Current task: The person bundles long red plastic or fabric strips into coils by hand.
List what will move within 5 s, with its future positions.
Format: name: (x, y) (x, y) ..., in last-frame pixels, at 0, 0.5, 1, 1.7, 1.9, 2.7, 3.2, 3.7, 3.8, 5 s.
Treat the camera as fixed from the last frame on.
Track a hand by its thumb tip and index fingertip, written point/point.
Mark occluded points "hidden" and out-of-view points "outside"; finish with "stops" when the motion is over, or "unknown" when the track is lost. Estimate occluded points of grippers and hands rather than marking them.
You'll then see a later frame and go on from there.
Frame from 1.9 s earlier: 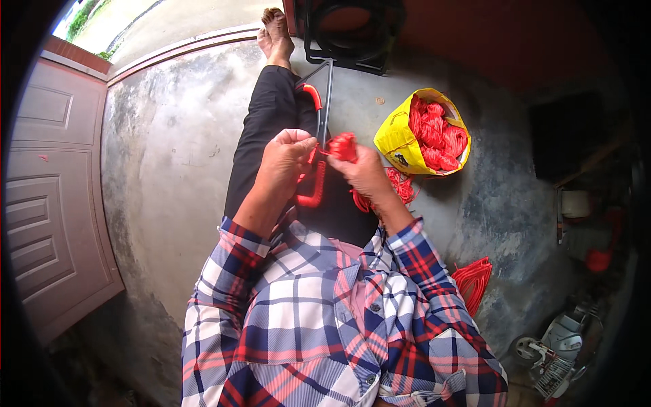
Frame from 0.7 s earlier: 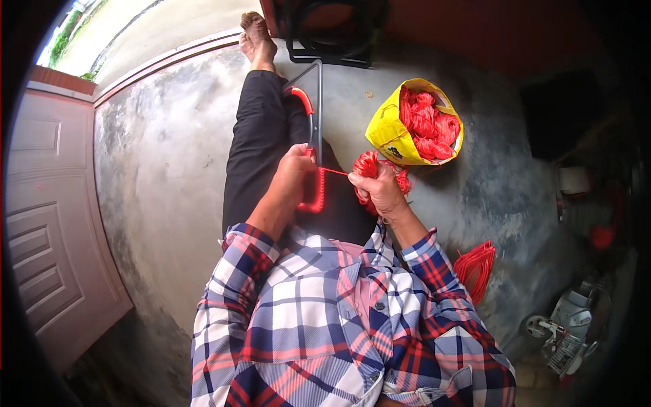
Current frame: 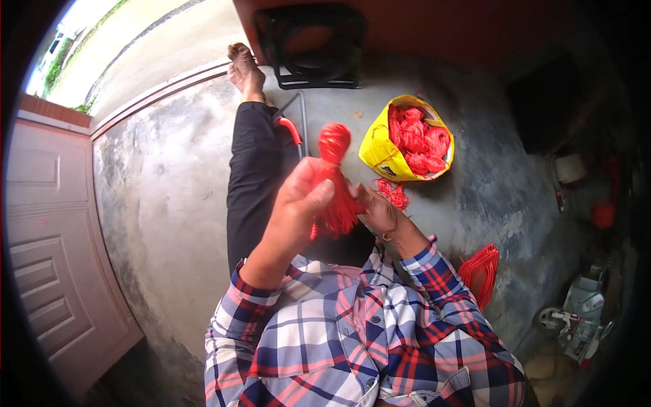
hank of red plastic cord: (335, 178) (335, 208) (365, 222) (347, 207) (333, 220) (295, 146) (313, 229) (293, 213) (295, 209) (393, 164)
metal frame partly wrapped in red cord: (303, 151) (303, 151) (303, 151) (303, 151) (303, 151) (303, 151) (303, 151) (302, 171) (301, 170) (306, 171)
left hand: (330, 180)/(337, 170) (313, 220)/(319, 216) (338, 226)/(343, 217) (331, 218)/(333, 210) (320, 226)/(326, 219) (288, 168)/(287, 158) (300, 233)/(304, 225) (282, 219)/(288, 214) (289, 212)/(292, 204) (302, 190)/(307, 176)
right hand: (360, 180)/(324, 184) (348, 172)/(356, 174) (345, 179)/(350, 184) (343, 195)/(344, 204) (336, 185)/(338, 198) (334, 196)/(342, 206) (343, 161)/(348, 172) (315, 200)/(311, 193) (313, 211)/(308, 197) (412, 176)/(411, 161)

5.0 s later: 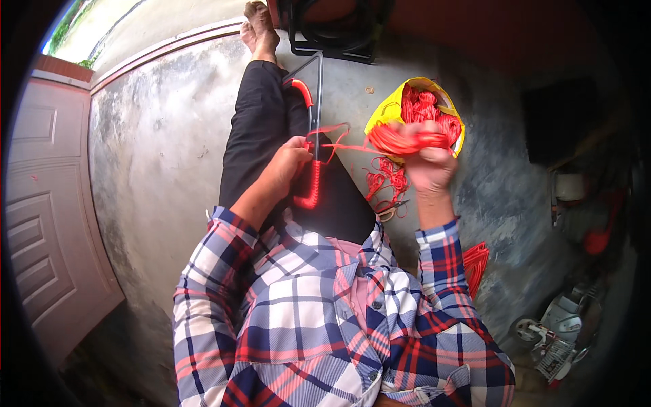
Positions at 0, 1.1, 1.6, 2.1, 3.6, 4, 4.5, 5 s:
hank of red plastic cord: (409, 139) (412, 169) (317, 166) (410, 132) (318, 166) (415, 143) (528, 238) (322, 169)
left hand: (306, 155)/(314, 142) (335, 165)/(335, 139) (305, 162)/(304, 163) (307, 122)/(306, 129) (306, 165)/(306, 155) (319, 156)/(325, 146) (313, 152)/(309, 125) (300, 152)/(294, 165)
right hand: (427, 156)/(428, 140) (424, 206)/(387, 179) (322, 170)/(321, 161) (410, 119)/(392, 121) (324, 175)/(321, 162) (450, 144)/(444, 132) (562, 271)/(564, 204) (334, 173)/(325, 166)

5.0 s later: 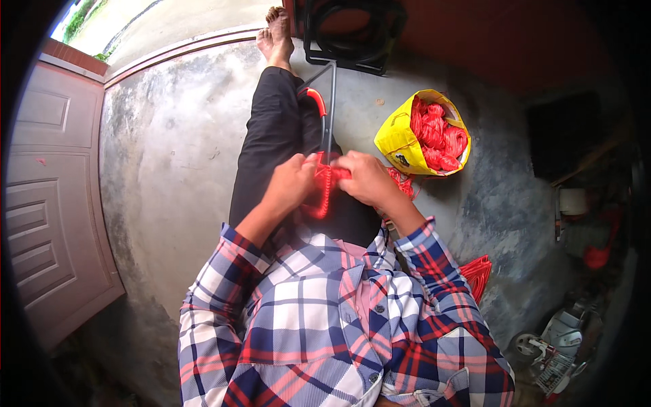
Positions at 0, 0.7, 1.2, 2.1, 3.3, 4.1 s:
hank of red plastic cord: (332, 176) (322, 165) (468, 148) (342, 159) (505, 184) (409, 183)
metal frame partly wrapped in red cord: (329, 139) (329, 139) (332, 139) (328, 87) (328, 141) (333, 140)
left hand: (311, 158)/(304, 171) (320, 136)/(316, 132) (322, 148)/(323, 146) (339, 168)/(346, 145) (326, 164)/(334, 155) (325, 159)/(323, 144)
right hand: (343, 180)/(335, 173) (315, 163)/(322, 142) (500, 115)/(483, 115) (367, 170)/(328, 161) (545, 179)/(531, 144) (400, 180)/(399, 162)

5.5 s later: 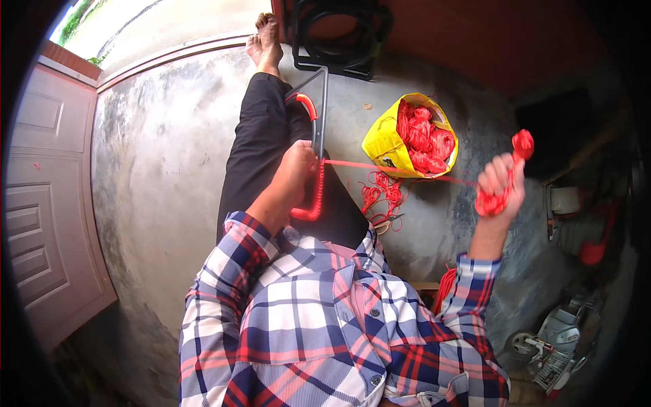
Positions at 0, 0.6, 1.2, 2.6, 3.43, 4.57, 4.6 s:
hank of red plastic cord: (505, 178) (338, 178) (337, 168) (389, 174) (309, 169) (375, 158) (381, 155)
metal frame partly wrapped in red cord: (319, 143) (319, 115) (319, 115) (321, 143) (313, 143) (321, 144) (323, 144)
left hand: (313, 154)/(319, 148) (341, 175)/(346, 152) (312, 174)/(309, 164) (311, 162)/(311, 141) (293, 160)/(292, 165) (315, 158)/(320, 153) (317, 157)/(321, 154)
right hand: (523, 161)/(513, 172) (377, 199)/(326, 211) (335, 179)/(338, 172) (382, 175)/(378, 166) (316, 175)/(319, 162) (360, 153)/(355, 145) (373, 145)/(368, 137)

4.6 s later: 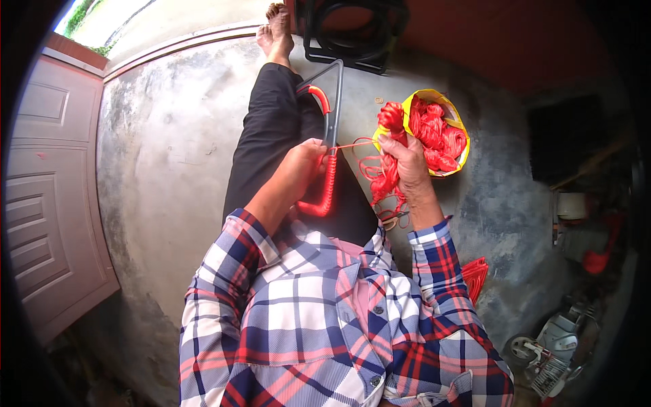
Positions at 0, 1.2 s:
hank of red plastic cord: (391, 151) (325, 185)
left hand: (325, 150)/(330, 147) (310, 179)/(314, 167)
right hand: (383, 140)/(379, 131) (331, 180)/(324, 169)

